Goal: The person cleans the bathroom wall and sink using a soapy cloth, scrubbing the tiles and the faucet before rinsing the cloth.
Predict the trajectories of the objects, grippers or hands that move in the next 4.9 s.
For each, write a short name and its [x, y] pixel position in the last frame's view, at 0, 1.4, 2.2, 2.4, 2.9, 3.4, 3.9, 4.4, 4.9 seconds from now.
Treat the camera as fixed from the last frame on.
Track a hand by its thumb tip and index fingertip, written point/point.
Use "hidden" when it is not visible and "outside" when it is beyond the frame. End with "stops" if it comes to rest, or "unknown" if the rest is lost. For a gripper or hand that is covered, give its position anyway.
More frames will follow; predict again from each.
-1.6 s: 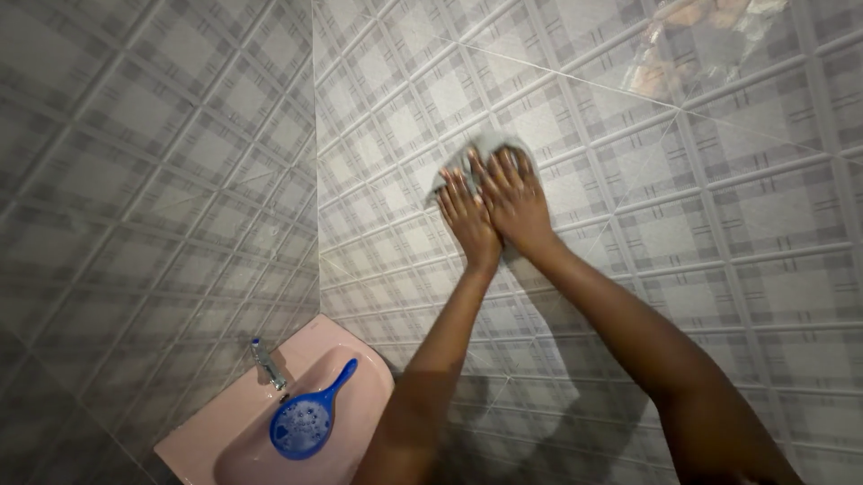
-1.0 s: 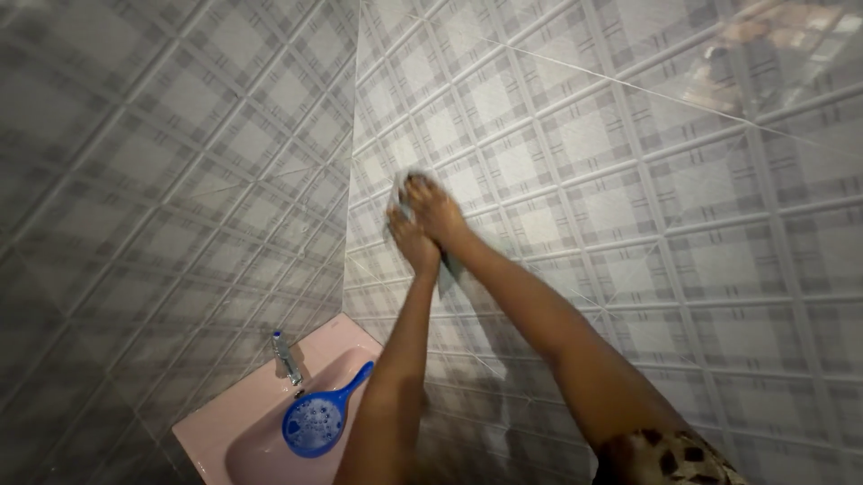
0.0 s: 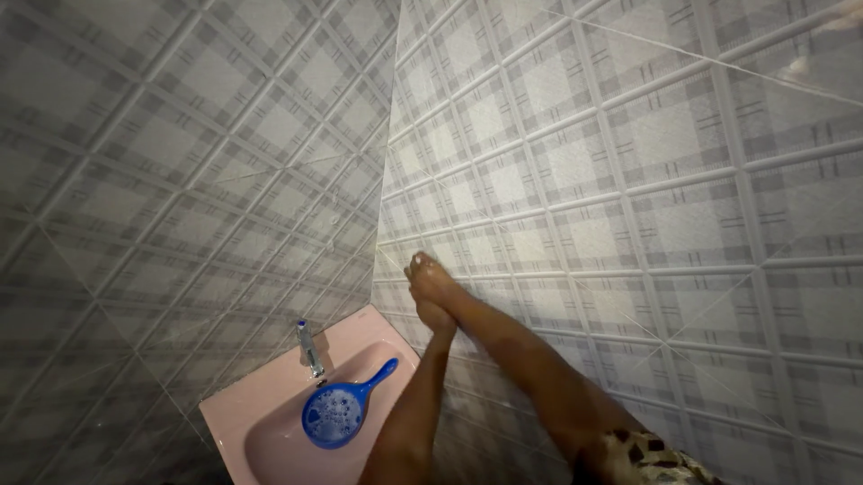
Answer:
grey-green soapy cloth: [418, 264] [473, 194] [450, 231] [490, 272] [409, 292] [395, 294] [431, 355] [355, 386] [339, 419]
left hand: [431, 270]/[422, 263] [486, 233]/[466, 215] [483, 260]/[460, 246] [517, 303]/[493, 285] [446, 294]/[423, 278] [429, 314]/[409, 294] [441, 363]/[432, 351] [352, 395]/[342, 376] [341, 421]/[335, 412]
right hand: [416, 289]/[414, 273] [480, 229]/[477, 197] [453, 260]/[456, 234] [491, 307]/[493, 281] [409, 314]/[411, 303] [396, 313]/[395, 299] [426, 367]/[423, 366] [368, 373]/[357, 362] [331, 426]/[326, 422]

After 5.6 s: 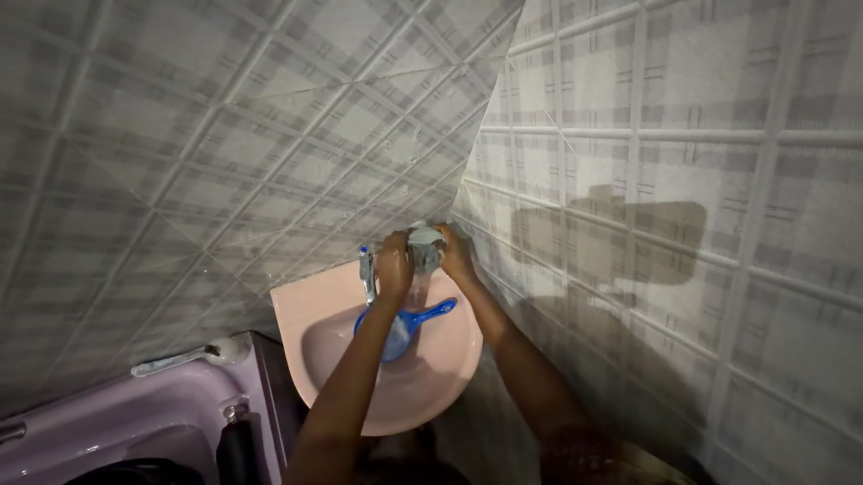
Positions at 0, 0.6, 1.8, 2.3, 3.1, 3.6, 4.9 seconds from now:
grey-green soapy cloth: [425, 245] [418, 257] [418, 250] [431, 262] [402, 244] [405, 247] [421, 259]
left hand: [404, 249]/[409, 232] [405, 264]/[399, 252] [413, 271]/[410, 263] [424, 274]/[421, 254] [408, 258]/[403, 249] [378, 242]/[380, 248] [365, 239]/[378, 248]
right hand: [438, 242]/[434, 228] [391, 273]/[404, 237] [410, 262]/[410, 244] [426, 262]/[424, 249] [400, 269]/[395, 250] [399, 261]/[400, 241] [417, 272]/[412, 252]

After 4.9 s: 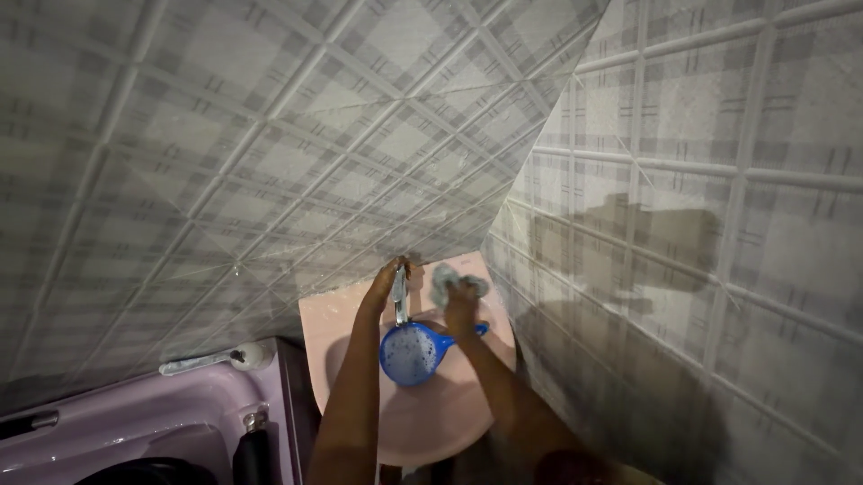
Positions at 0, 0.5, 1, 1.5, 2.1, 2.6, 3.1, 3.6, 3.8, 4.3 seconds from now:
grey-green soapy cloth: [454, 282] [452, 286] [386, 344] [362, 310] [350, 314] [344, 318] [314, 339] [305, 351] [301, 380] [293, 354]
left hand: [398, 257]/[411, 268] [377, 335]/[378, 336] [381, 354]/[383, 347] [294, 356]/[285, 349] [291, 331]/[306, 333] [279, 332]/[293, 326] [293, 341]/[286, 334] [272, 346]/[289, 335] [282, 355]/[297, 357] [280, 366]/[280, 360]
right hand: [450, 295]/[446, 273] [455, 283]/[459, 283] [384, 332]/[390, 329] [355, 322]/[352, 300] [340, 334]/[332, 312] [330, 336]/[320, 317] [306, 373]/[296, 351] [294, 375]/[285, 362] [296, 412]/[288, 392] [291, 380]/[269, 366]

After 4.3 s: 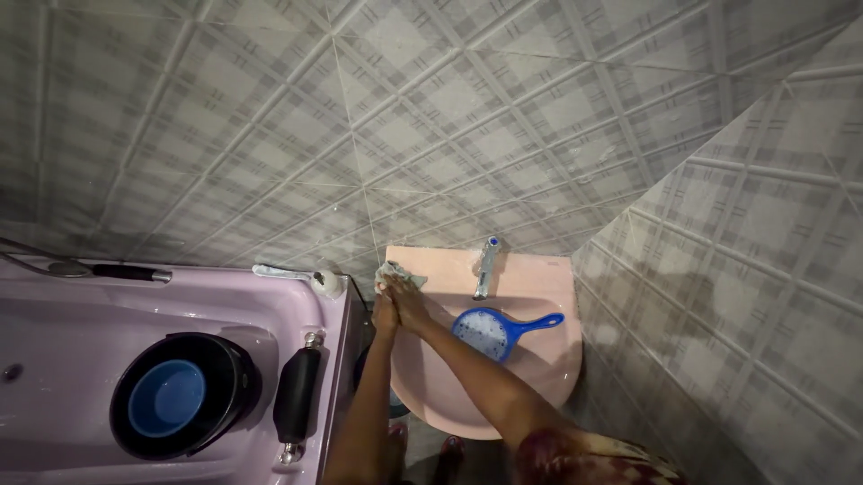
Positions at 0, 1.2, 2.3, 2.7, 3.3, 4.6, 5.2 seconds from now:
grey-green soapy cloth: [398, 276] [485, 319] [472, 259] [495, 266] [480, 258] [482, 260] [461, 266]
left hand: [384, 281]/[383, 277] [457, 257]/[465, 258] [463, 251]/[473, 254] [474, 259]/[478, 251] [463, 237]/[479, 248] [471, 248]/[482, 246] [445, 245]/[454, 249]
right hand: [389, 297]/[377, 277] [493, 313]/[498, 306] [504, 239]/[506, 229] [503, 241]/[508, 233] [472, 268]/[486, 256] [475, 253]/[498, 245] [460, 244]/[476, 249]

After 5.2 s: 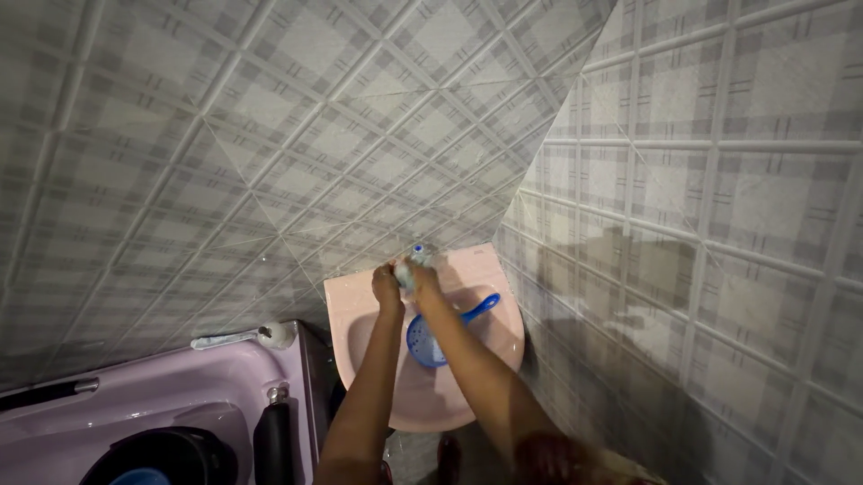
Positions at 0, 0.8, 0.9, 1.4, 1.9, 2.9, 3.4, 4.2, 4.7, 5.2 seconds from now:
grey-green soapy cloth: [406, 275] [428, 254] [425, 260] [423, 264] [422, 268] [414, 256] [437, 266] [424, 256] [425, 267] [422, 263]
left hand: [385, 260]/[395, 261] [416, 245]/[419, 244] [415, 245]/[417, 244] [411, 248]/[413, 244] [419, 250]/[420, 269] [418, 251]/[412, 255] [419, 259]/[429, 269] [415, 263]/[420, 276] [422, 267]/[422, 279] [419, 276]/[419, 286]
right hand: [399, 255]/[415, 254] [432, 227]/[425, 228] [427, 244]/[426, 239] [425, 263]/[431, 252] [414, 275]/[429, 251] [404, 253]/[423, 235] [436, 242]/[444, 240] [411, 236]/[408, 231] [421, 268]/[420, 260] [418, 268]/[419, 254]

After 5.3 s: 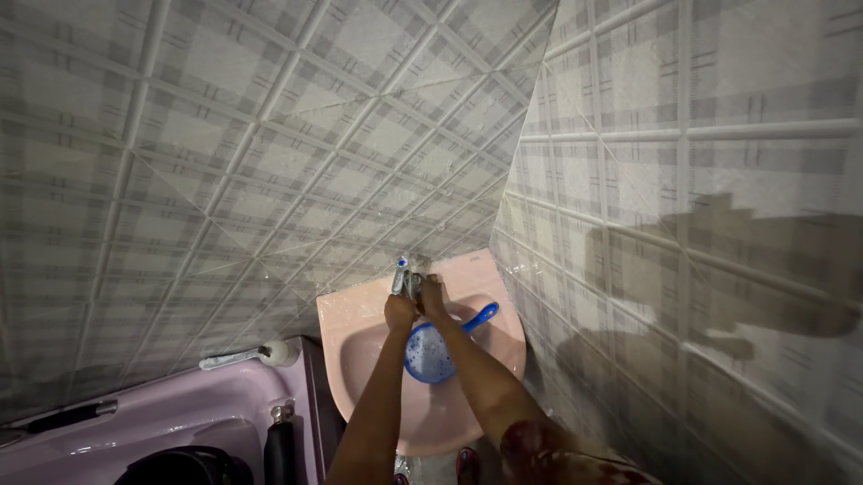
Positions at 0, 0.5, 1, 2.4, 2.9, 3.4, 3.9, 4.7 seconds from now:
grey-green soapy cloth: [417, 279] [441, 281] [415, 271] [401, 313] [375, 314] [372, 333] [372, 337] [343, 352]
left hand: [410, 296]/[413, 304] [415, 293]/[412, 303] [406, 287]/[405, 295] [369, 333]/[363, 329] [358, 343]/[356, 323] [348, 339]/[347, 327] [341, 340]/[341, 334] [338, 357]/[335, 359]
right hand: [413, 287]/[411, 277] [438, 283]/[440, 265] [411, 277]/[402, 258] [392, 313]/[403, 302] [384, 316]/[380, 298] [376, 342]/[381, 318] [370, 355]/[369, 325] [340, 374]/[335, 350]

